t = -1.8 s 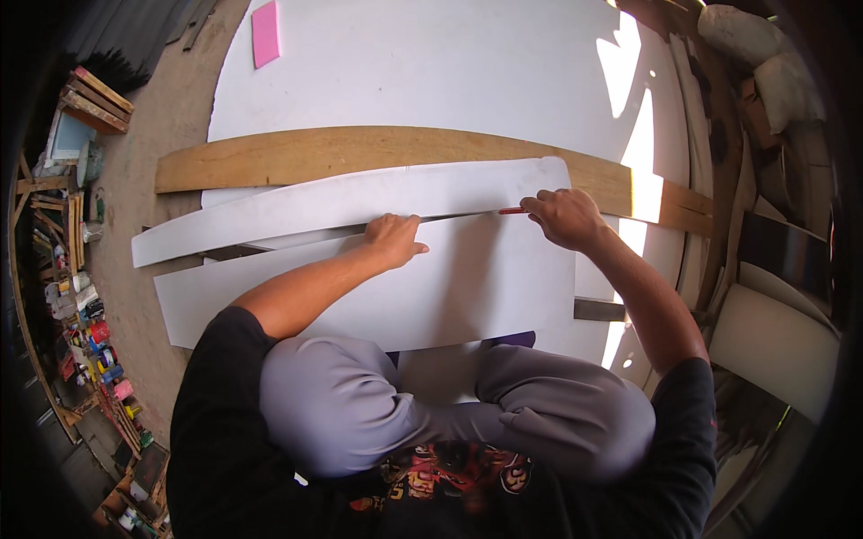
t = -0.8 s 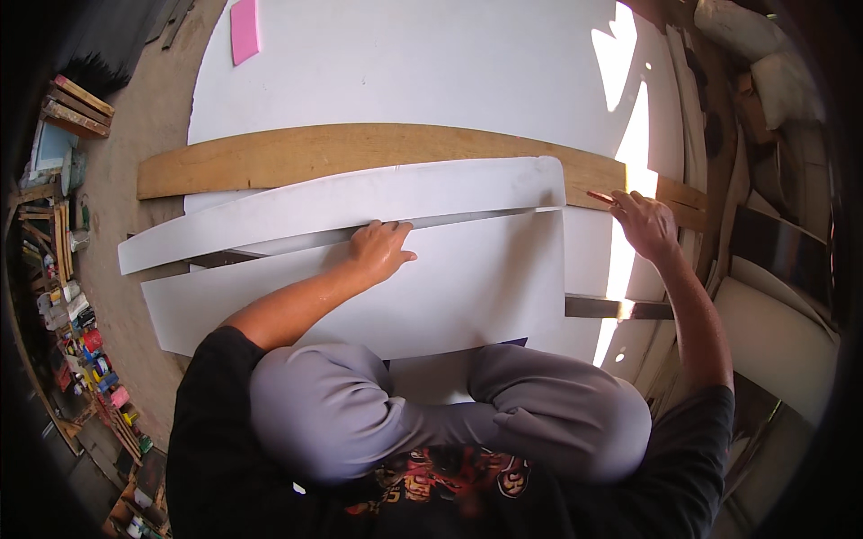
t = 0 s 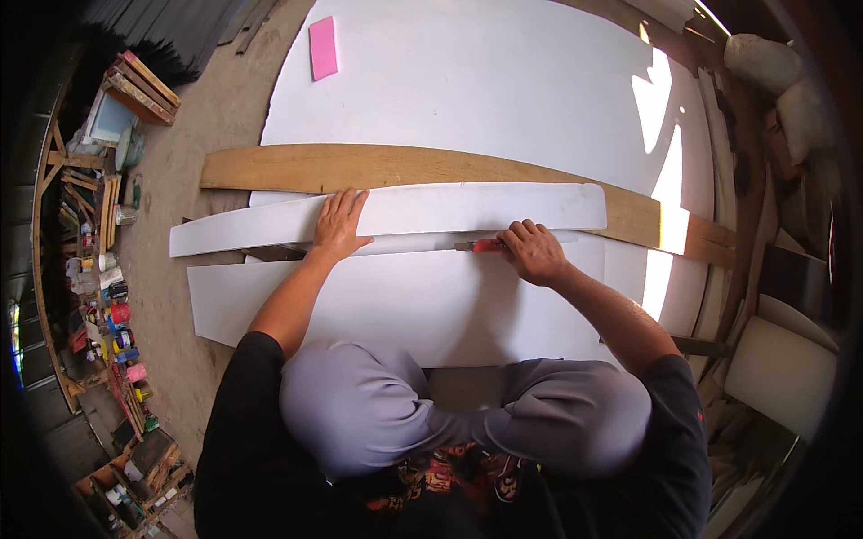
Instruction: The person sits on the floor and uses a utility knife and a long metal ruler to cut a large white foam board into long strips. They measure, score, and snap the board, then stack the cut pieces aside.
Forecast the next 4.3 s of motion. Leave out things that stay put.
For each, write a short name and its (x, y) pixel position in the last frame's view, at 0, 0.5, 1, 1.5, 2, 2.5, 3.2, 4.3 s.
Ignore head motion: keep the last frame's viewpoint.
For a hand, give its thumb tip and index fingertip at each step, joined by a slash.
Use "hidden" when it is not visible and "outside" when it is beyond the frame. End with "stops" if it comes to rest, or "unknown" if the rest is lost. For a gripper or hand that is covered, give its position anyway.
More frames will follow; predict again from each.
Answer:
narrow white foam strip: (394, 210) (406, 194) (500, 156) (684, 245) (721, 340) (687, 384) (659, 436) (666, 440)
left hand: (369, 240)/(365, 190) (395, 223)/(401, 164) (455, 169)/(489, 127) (613, 172)/(619, 129) (701, 324)/(716, 288) (691, 378)/(683, 359) (678, 339)/(679, 327) (685, 396)/(671, 374)
right hand: (506, 253)/(505, 238) (491, 227)/(490, 169) (594, 244)/(581, 180) (669, 337)/(694, 303) (663, 427)/(689, 410) (631, 430)/(662, 421) (625, 455)/(649, 440) (631, 485)/(651, 472)

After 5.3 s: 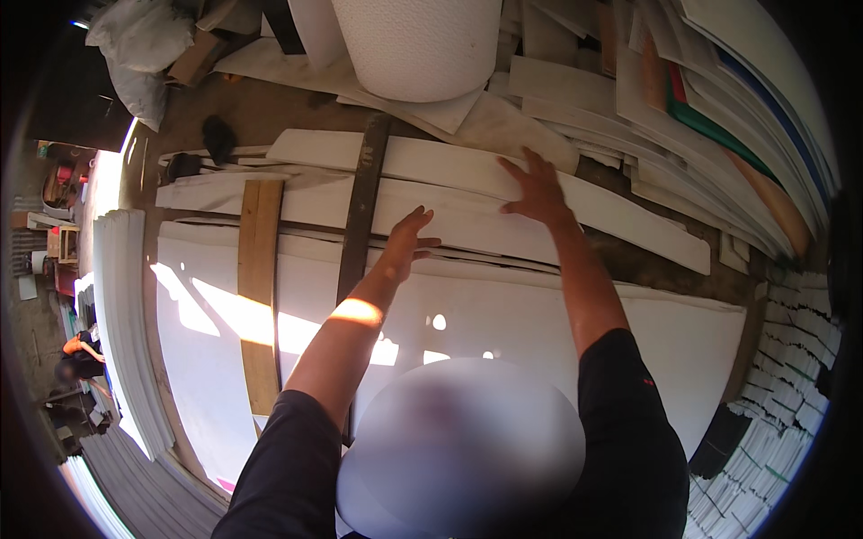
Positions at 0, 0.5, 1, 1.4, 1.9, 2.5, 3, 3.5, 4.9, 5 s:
narrow white foam strip: (492, 175) (444, 162) (399, 173) (399, 173) hidden hidden hidden hidden hidden hidden
wide white foam panel: (376, 422) (376, 422) (376, 422) (343, 461) (372, 448) (353, 448) (316, 428) (326, 422) (218, 501) (213, 486)
left hand: (431, 212)/(421, 209) (416, 221)/(411, 218) (347, 287)/(339, 275) (313, 387)/(294, 372) (381, 492)/(360, 483) (372, 515)/(357, 516) (305, 500)/(298, 499) (311, 519)/(312, 520) outside outside
right hand: (506, 211)/(501, 158) (468, 194)/(468, 155) (352, 290)/(331, 276) (313, 374)/(281, 377) (354, 409)/(335, 413) (280, 371)/(265, 377) (260, 450)/(255, 445) (250, 441)/(248, 435) unknown

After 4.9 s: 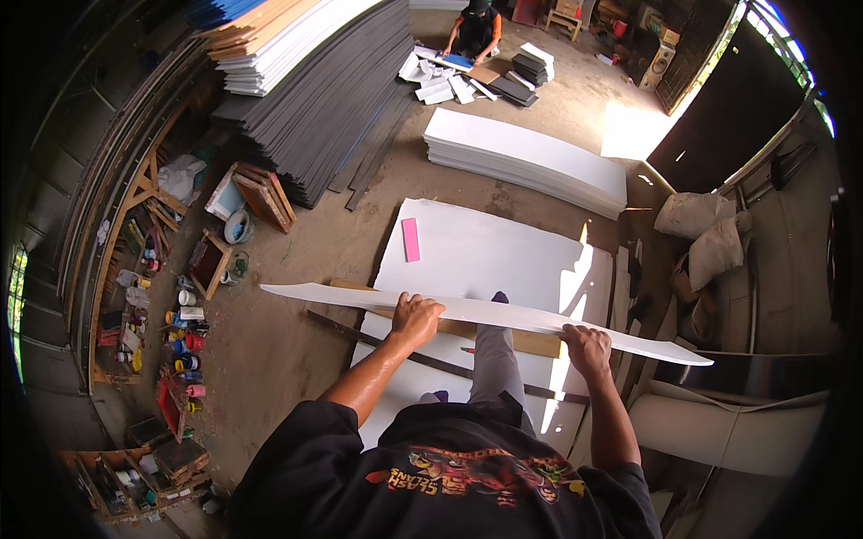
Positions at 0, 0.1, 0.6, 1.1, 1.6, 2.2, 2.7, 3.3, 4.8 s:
wide white foam panel: (488, 313) (499, 292) (540, 192) (542, 129) (537, 118) (531, 145) (530, 148) (529, 148) (562, 154)
left hand: (436, 317)/(438, 315) (438, 303)/(438, 300) (460, 219)/(461, 215) (482, 149)/(484, 147) (488, 136)/(494, 130) (479, 163)/(487, 159) (478, 169)/(485, 163) (482, 174)/(488, 161) (535, 193)/(530, 192)
right hand: (566, 336)/(569, 333) (570, 321)/(574, 318) (582, 236)/(584, 236) (588, 173)/(583, 169) (573, 155)/(567, 146) (558, 191)/(552, 182) (558, 193)/(552, 183) (556, 188)/(552, 179) (569, 242)/(578, 246)

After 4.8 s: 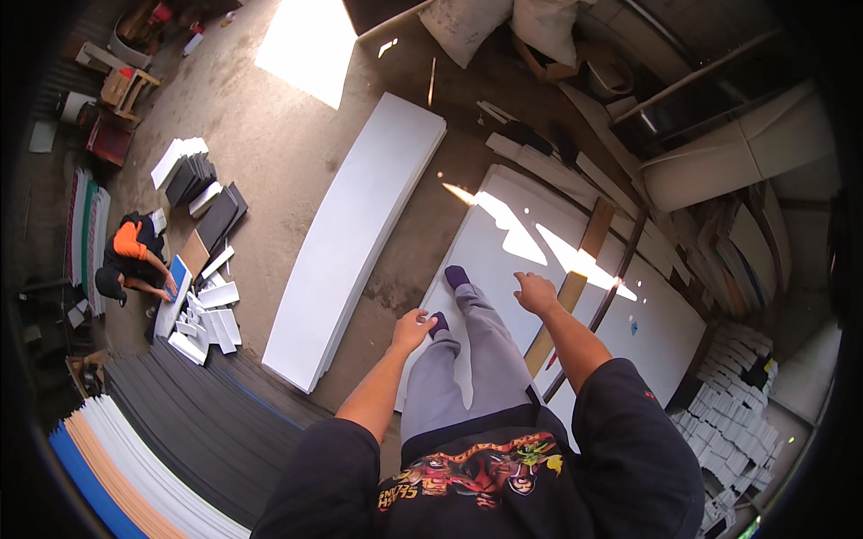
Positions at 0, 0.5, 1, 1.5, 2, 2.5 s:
left hand: (435, 320)/(424, 313) (484, 319)/(472, 304) (590, 360)/(583, 346) (636, 390)/(630, 379) (643, 410)/(636, 401) (652, 448)/(648, 440)
right hand: (517, 294)/(519, 275) (546, 341)/(557, 325) (594, 394)/(607, 384) (622, 420)/(631, 417) (634, 434)/(639, 433) (639, 465)/(643, 464)

